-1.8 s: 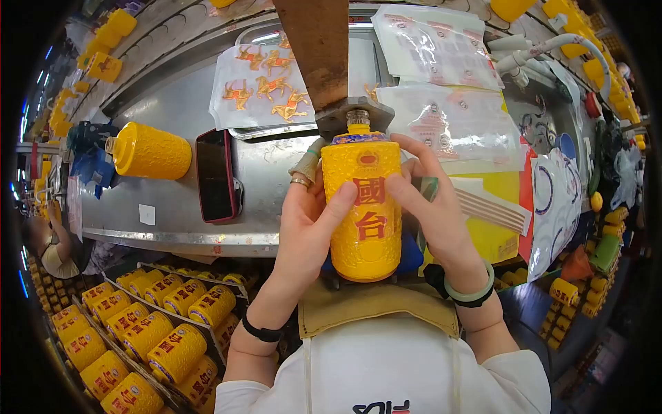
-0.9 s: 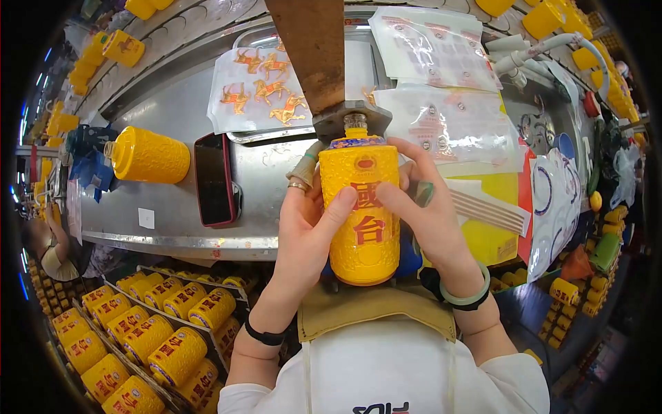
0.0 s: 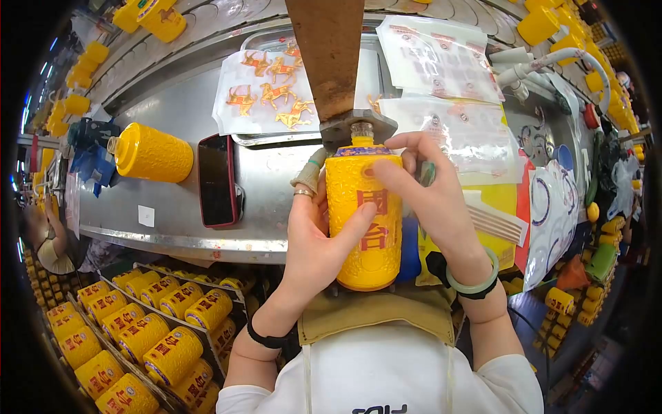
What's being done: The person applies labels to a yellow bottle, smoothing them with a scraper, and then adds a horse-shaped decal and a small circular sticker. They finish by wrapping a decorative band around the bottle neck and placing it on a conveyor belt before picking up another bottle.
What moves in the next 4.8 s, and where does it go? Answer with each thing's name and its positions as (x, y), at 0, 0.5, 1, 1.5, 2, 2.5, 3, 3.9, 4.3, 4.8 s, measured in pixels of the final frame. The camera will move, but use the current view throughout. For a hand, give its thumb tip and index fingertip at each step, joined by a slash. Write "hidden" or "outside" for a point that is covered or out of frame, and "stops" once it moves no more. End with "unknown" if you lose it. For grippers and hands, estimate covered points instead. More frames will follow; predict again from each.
green and black scraper: (426, 174) (401, 129) (387, 148) (420, 187) (425, 204) (430, 199) (419, 191) (424, 172) (422, 218) (422, 218)
left hand: (371, 209)/(336, 149) (370, 204)/(334, 153) (373, 204)/(338, 151) (356, 185)/(335, 144) (347, 201)/(326, 156) (358, 207)/(330, 156) (356, 194)/(330, 146) (335, 208)/(329, 165) (360, 228)/(329, 170) (358, 228)/(328, 170)
right hand: (376, 171)/(386, 151) (425, 144)/(409, 108) (408, 140)/(390, 125) (378, 192)/(386, 152) (386, 213)/(397, 161) (390, 206)/(400, 157) (380, 191)/(391, 155) (436, 157)/(418, 135) (380, 230)/(395, 170) unknown

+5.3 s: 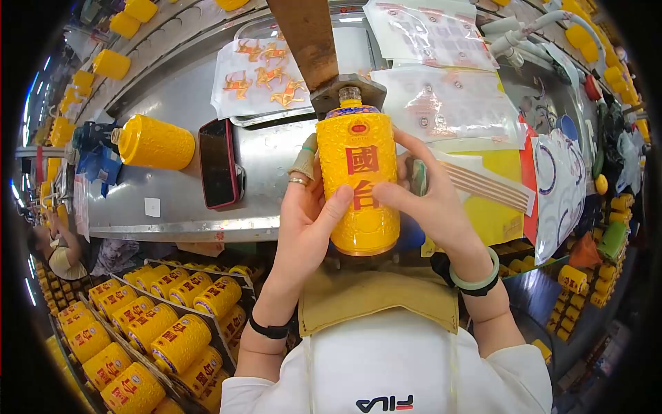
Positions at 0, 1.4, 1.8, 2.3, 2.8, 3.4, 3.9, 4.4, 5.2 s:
green and black scraper: (418, 177) (406, 156) (410, 151) (366, 103) (321, 102) (352, 278) (444, 128) (416, 171) (339, 182)
left hand: (349, 188)/(323, 137) (351, 192)/(334, 149) (353, 193)/(337, 147) (300, 180)/(326, 149) (248, 187)/(287, 146) (252, 191)/(294, 147) (409, 260)/(386, 188) (394, 252)/(394, 211) (375, 240)/(320, 174)
right hand: (374, 191)/(388, 136) (408, 154)/(416, 127) (411, 149)/(421, 122) (381, 119)/(374, 92) (362, 114)/(348, 92) (377, 305)/(362, 307) (452, 126)/(464, 98) (424, 173)/(424, 158) (361, 186)/(351, 164)

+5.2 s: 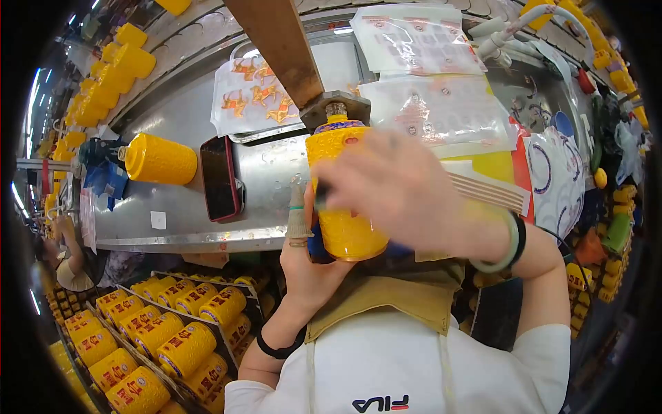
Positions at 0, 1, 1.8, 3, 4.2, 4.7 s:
green and black scraper: (323, 193) (463, 116) (467, 116) (465, 151) (403, 206) (406, 207)
small round sticker: hidden hidden (446, 89) (437, 151) (357, 228) (357, 227)
left hand: (366, 246)/(310, 185) (369, 249)/(317, 187) (371, 246)/(314, 186) (370, 247)/(321, 185) (348, 247)/(310, 185) (363, 250)/(317, 189)
right hand: (344, 195)/(332, 176) (468, 117)/(456, 97) (474, 116)/(453, 96) (446, 147)/(450, 142) (355, 221)/(380, 202) (358, 219)/(380, 201)

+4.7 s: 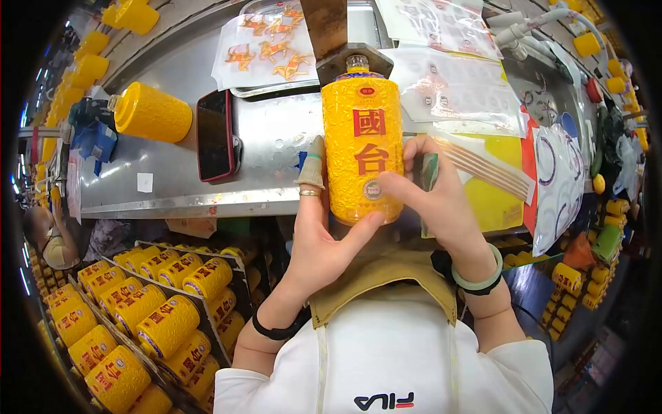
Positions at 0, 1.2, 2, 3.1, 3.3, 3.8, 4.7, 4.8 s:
green and black scraper: (429, 171) (430, 175) (431, 174) (437, 164) (435, 179) (418, 211) (387, 240) (387, 239)
small round sticker: (373, 189) (373, 188) (373, 189) (372, 189) (369, 190) (372, 189) (393, 185) (392, 186)
left hand: (380, 215)/(331, 144) (378, 216)/(333, 147) (378, 215)/(335, 147) (387, 207)/(332, 144) (389, 210)/(344, 154) (373, 213)/(334, 151) (349, 199)/(328, 147) (328, 203)/(322, 154)
right hand: (377, 179)/(400, 163) (381, 185)/(402, 164) (382, 185)/(401, 165) (449, 155)/(451, 127) (444, 170)/(446, 144) (427, 204)/(430, 183) (390, 233)/(394, 215) (387, 233)/(391, 214)

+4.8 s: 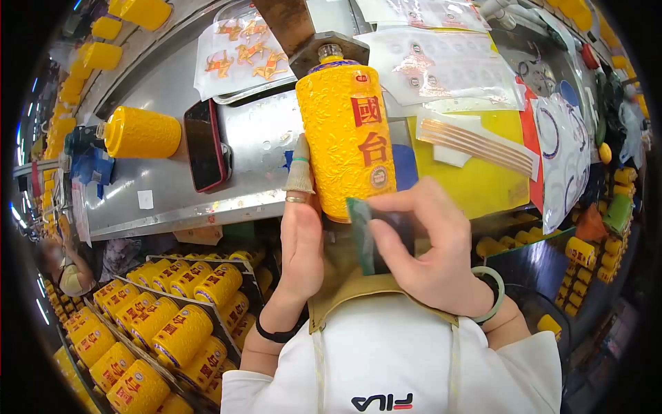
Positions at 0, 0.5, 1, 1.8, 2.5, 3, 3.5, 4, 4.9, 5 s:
green and black scraper: (375, 235) (411, 208) (380, 147) (411, 215) (417, 205) (412, 230) (409, 227) (408, 212) (386, 85) (370, 111)
small round sticker: (379, 177) (377, 177) (368, 180) (349, 184) (348, 184) (355, 182) (390, 173) (371, 179) (350, 185) (350, 186)
left hand: (310, 203)/(304, 152) (369, 217)/(365, 199) (358, 211)/(322, 179) (361, 221)/(307, 173) (382, 200)/(314, 140) (358, 206)/(312, 148) (365, 208)/(310, 148) (349, 208)/(303, 154) (346, 207)/(303, 148) (344, 205)/(304, 147)
right hand: (376, 228)/(377, 208) (424, 198)/(422, 180) (397, 156)/(379, 132) (416, 208)/(422, 186) (428, 196)/(427, 175) (416, 219)/(416, 203) (412, 215)/(412, 200) (419, 198)/(420, 183) (398, 91)/(388, 77) (396, 139)/(386, 131)

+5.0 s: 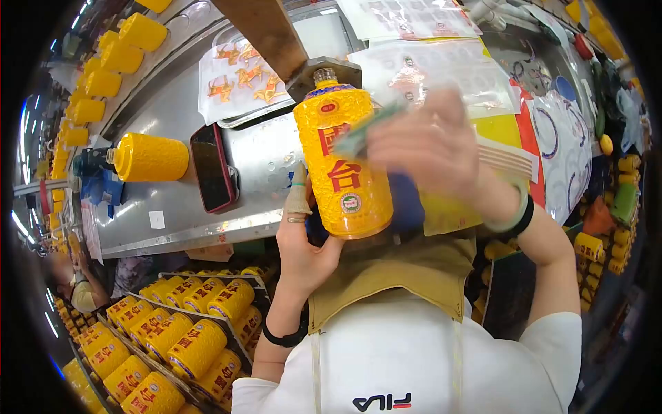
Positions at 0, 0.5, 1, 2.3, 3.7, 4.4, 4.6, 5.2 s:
green and black scraper: (362, 135) (348, 186) (354, 181) (411, 204) (414, 222) (413, 229) (409, 238) (399, 243)
small round sticker: (351, 203) (353, 201) (353, 200) (347, 203) (347, 203) (341, 203) (365, 196) (384, 191)
left hand: (347, 221)/(305, 169) (349, 220)/(305, 170) (350, 221)/(302, 169) (375, 214)/(315, 158) (378, 216)/(321, 159) (367, 224)/(316, 161) (368, 223)/(310, 163) (366, 221)/(307, 166)
right hand: (389, 159)/(378, 152) (358, 196)/(341, 169) (374, 191)/(354, 170) (421, 190)/(417, 172) (419, 210)/(421, 193) (416, 219)/(417, 203) (412, 229)/(415, 216) (403, 234)/(408, 222)

